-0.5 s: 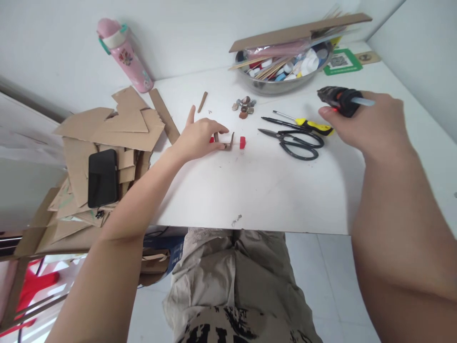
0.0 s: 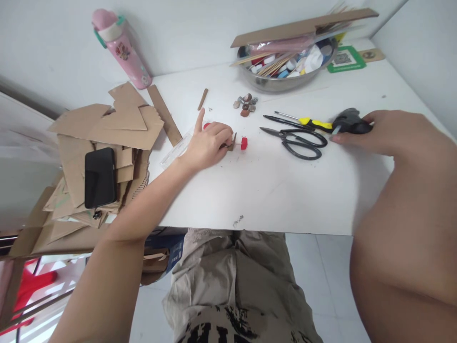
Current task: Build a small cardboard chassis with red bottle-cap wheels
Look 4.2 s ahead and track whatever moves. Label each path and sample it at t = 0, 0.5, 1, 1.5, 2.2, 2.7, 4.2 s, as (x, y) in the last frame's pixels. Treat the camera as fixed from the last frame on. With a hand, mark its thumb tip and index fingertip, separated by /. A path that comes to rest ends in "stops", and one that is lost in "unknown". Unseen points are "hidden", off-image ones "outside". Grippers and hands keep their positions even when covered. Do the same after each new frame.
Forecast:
black hot glue gun: (354, 117) (358, 132) stops

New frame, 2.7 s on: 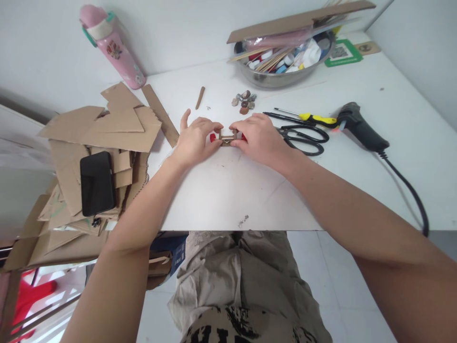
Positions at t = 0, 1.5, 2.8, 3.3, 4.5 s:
left hand: (216, 140)/(223, 134) (210, 145)/(213, 140) (217, 143)/(222, 128) (218, 142)/(223, 133) (215, 148)/(216, 130)
right hand: (227, 141)/(221, 136) (237, 146)/(231, 134) (229, 142)/(224, 135) (229, 141)/(222, 134) (230, 147)/(219, 128)

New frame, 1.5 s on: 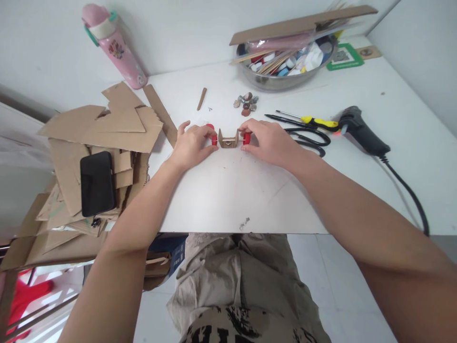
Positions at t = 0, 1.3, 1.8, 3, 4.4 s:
left hand: (211, 146)/(214, 141) (218, 144)/(223, 129) (219, 144)/(225, 134) (216, 149)/(218, 131) (229, 147)/(224, 123)
right hand: (238, 148)/(232, 135) (230, 144)/(225, 137) (231, 143)/(224, 136) (231, 149)/(220, 129) (230, 149)/(224, 124)

